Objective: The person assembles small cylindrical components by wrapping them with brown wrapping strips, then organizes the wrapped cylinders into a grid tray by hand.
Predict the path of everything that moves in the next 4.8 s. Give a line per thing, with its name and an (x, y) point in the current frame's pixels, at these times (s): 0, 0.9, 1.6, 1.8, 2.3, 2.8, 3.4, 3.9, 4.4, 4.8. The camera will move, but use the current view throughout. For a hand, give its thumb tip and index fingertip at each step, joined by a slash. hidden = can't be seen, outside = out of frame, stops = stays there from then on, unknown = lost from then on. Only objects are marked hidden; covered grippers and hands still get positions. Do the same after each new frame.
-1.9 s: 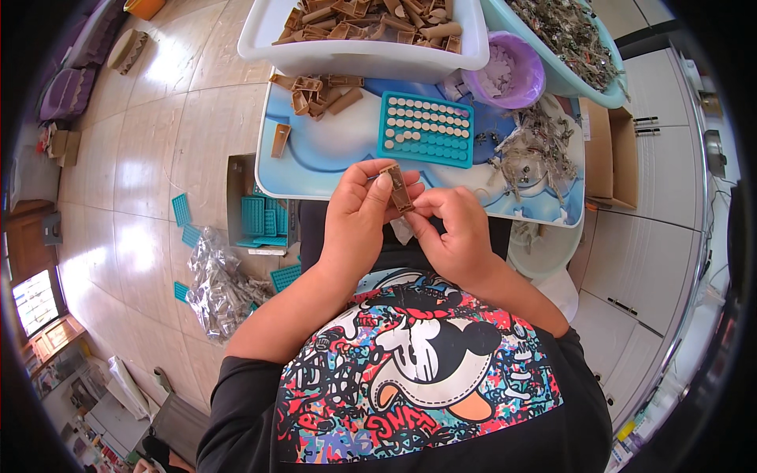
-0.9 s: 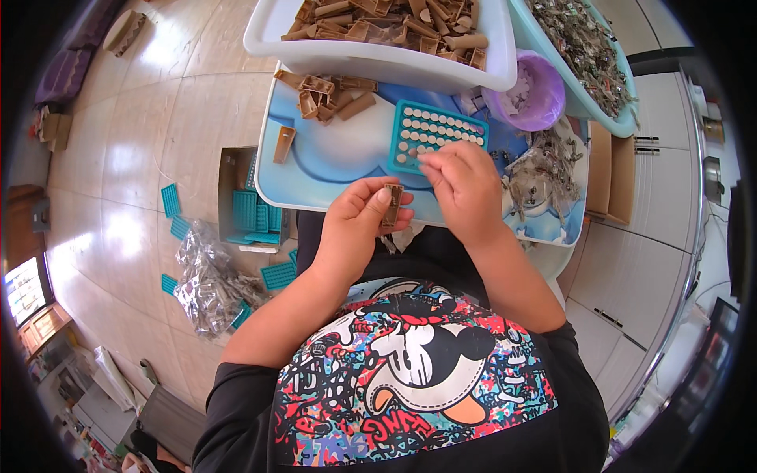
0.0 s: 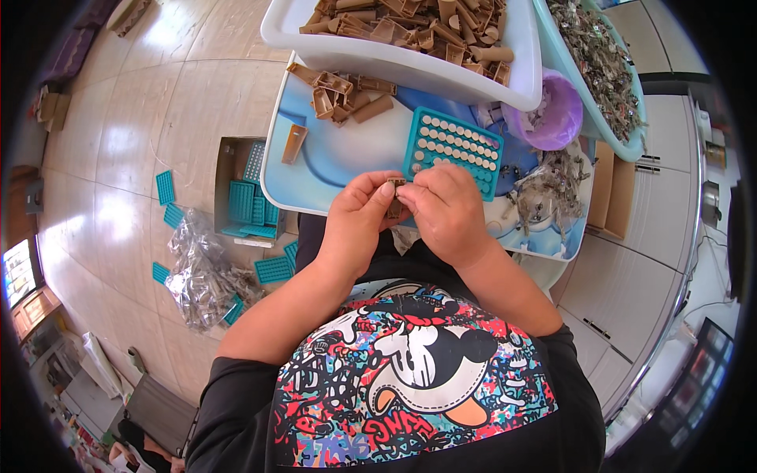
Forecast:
brown plastic battery case half: (395, 199) (395, 195) (395, 197) (395, 196) (396, 197) (389, 199) (373, 220) (416, 221) (422, 226) (426, 231)
brown plastic case cover: (293, 143) (293, 143) (293, 143) (293, 143) (293, 143) (293, 143) (368, 176) (438, 211) (437, 230) (433, 228)
left hand: (388, 183)/(400, 177) (387, 177)/(400, 174) (388, 178)/(400, 175) (388, 178)/(400, 175) (389, 177)/(402, 174) (382, 178)/(396, 176) (369, 191)/(380, 181) (414, 196)/(430, 191) (418, 202)/(442, 194) (430, 209)/(443, 193)
right hand: (409, 196)/(412, 193) (425, 174)/(431, 168) (409, 190)/(415, 181) (429, 159)/(432, 149) (410, 185)/(418, 180) (397, 183)/(404, 177) (308, 169)/(309, 145) (434, 236)/(452, 186) (433, 255)/(457, 204) (430, 249)/(450, 202)

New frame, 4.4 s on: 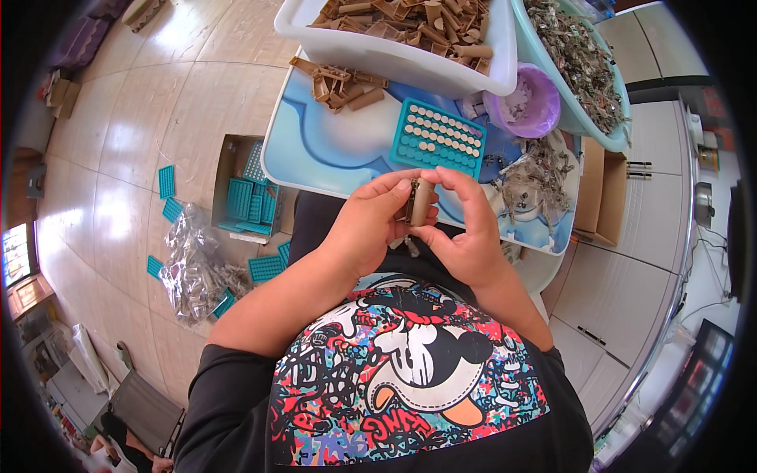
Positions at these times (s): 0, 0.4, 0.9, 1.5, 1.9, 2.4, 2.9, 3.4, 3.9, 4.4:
brown plastic battery case half: (408, 203) (412, 207) (425, 207) (426, 199) (433, 195) (429, 196) (422, 205) stops
left hand: (404, 179)/(427, 175) (415, 186)/(428, 175) (433, 217)/(429, 189) (427, 203)/(430, 191) (423, 185)/(438, 181) (424, 185)/(439, 177) (419, 179)/(433, 179) (417, 178)/(435, 177) stops
right hand: (418, 231)/(438, 174) (415, 226)/(432, 174) (440, 200)/(440, 179) (442, 194)/(440, 181) (514, 100)/(517, 97) (525, 99)/(524, 89) (538, 99)/(536, 98) (544, 96)/(541, 88) (513, 99)/(512, 99) (535, 91)/(532, 87)

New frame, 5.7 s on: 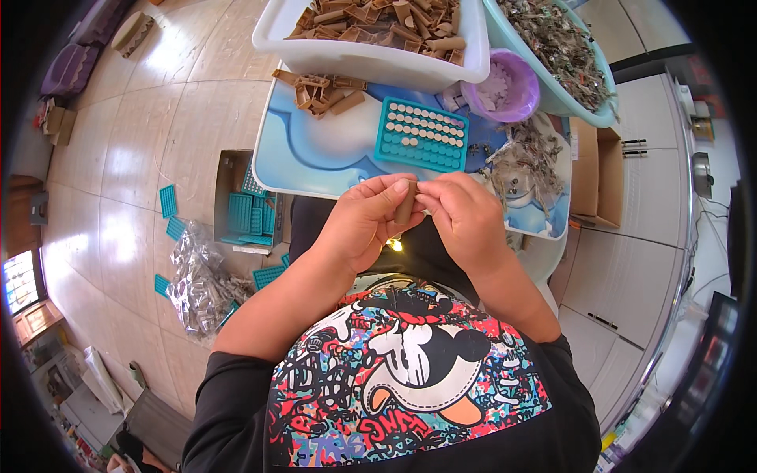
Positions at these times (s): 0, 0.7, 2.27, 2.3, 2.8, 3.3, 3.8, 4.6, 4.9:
brown plastic battery case half: (405, 203) (414, 220) (583, 250) (578, 253) hidden hidden hidden hidden hidden
brown plastic case cover: (406, 203) (415, 220) (583, 250) (578, 253) hidden hidden hidden hidden hidden
brown plastic battery case half: hidden hidden hidden hidden (337, 114) (376, 170) (413, 227) (400, 178) (422, 196)
LED wire bundle with circuit board: (395, 245) (401, 267) hidden hidden hidden hidden hidden hidden hidden
LED wire bundle with circuit board: hidden hidden hidden hidden hidden hidden hidden (483, 212) (431, 231)
small clear plastic tab: (419, 192) (427, 211) hidden hidden hidden hidden hidden hidden hidden
left hand: (399, 180)/(416, 181) (409, 198)/(426, 200) (314, 89)/(301, 83) (319, 88)/(302, 82) (324, 105)/(331, 99) (405, 285)/(428, 271) (416, 234)/(428, 220) (420, 187)/(427, 178) (450, 203)/(446, 186)
right hand: (424, 198)/(429, 186) (436, 217)/(441, 209) (593, 252)/(587, 250) (588, 255)/(583, 255) (569, 227)/(573, 223) (486, 178)/(495, 169) (577, 154)/(574, 146) (522, 168)/(521, 164) (468, 185)/(467, 180)

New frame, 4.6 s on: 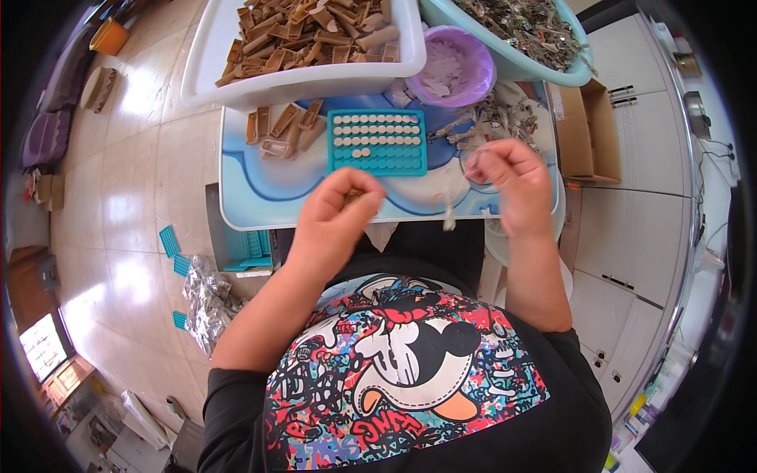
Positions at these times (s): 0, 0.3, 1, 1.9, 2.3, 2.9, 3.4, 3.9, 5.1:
brown plastic battery case half: (352, 197) (382, 209) (365, 240) (370, 212) (372, 212) (350, 195) (332, 190) (331, 191) (318, 190)
LED wire bundle with circuit board: (451, 213) (396, 244) (361, 240) (350, 258) (362, 255) (352, 237) (360, 240) (358, 234) (367, 213)
left hand: (375, 203)/(382, 190) (412, 211)/(406, 193) (376, 199)/(397, 214) (356, 188)/(381, 177) (367, 197)/(384, 184) (339, 182)/(352, 163) (313, 181)/(331, 158) (310, 181)/(327, 157) (299, 181)/(310, 160)
right hand: (487, 157)/(485, 151) (424, 191)/(425, 183) (414, 192)/(417, 190) (386, 201)/(394, 200) (388, 201)/(394, 202) (386, 200)/(393, 177) (382, 222)/(364, 206) (380, 224)/(385, 245) (394, 214)/(392, 209)

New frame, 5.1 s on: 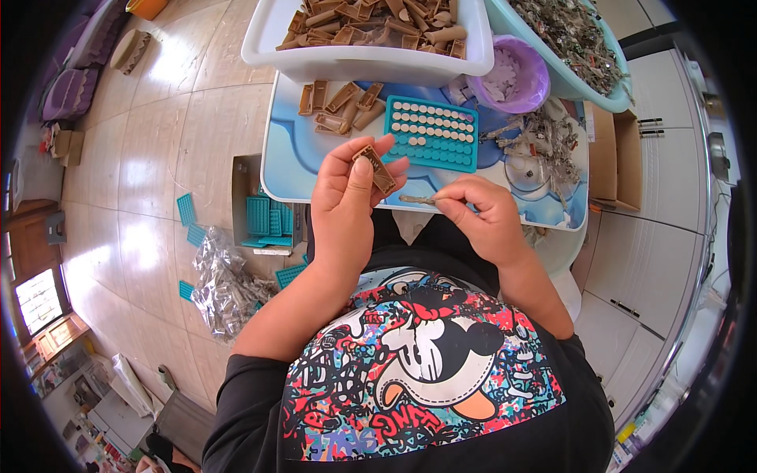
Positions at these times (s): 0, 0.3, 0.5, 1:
LED wire bundle with circuit board: (419, 200) (424, 193) (430, 185) (402, 236)
right hand: (442, 205)/(441, 199) (448, 197)/(444, 189) (453, 190)/(446, 186) (430, 244)/(423, 240)

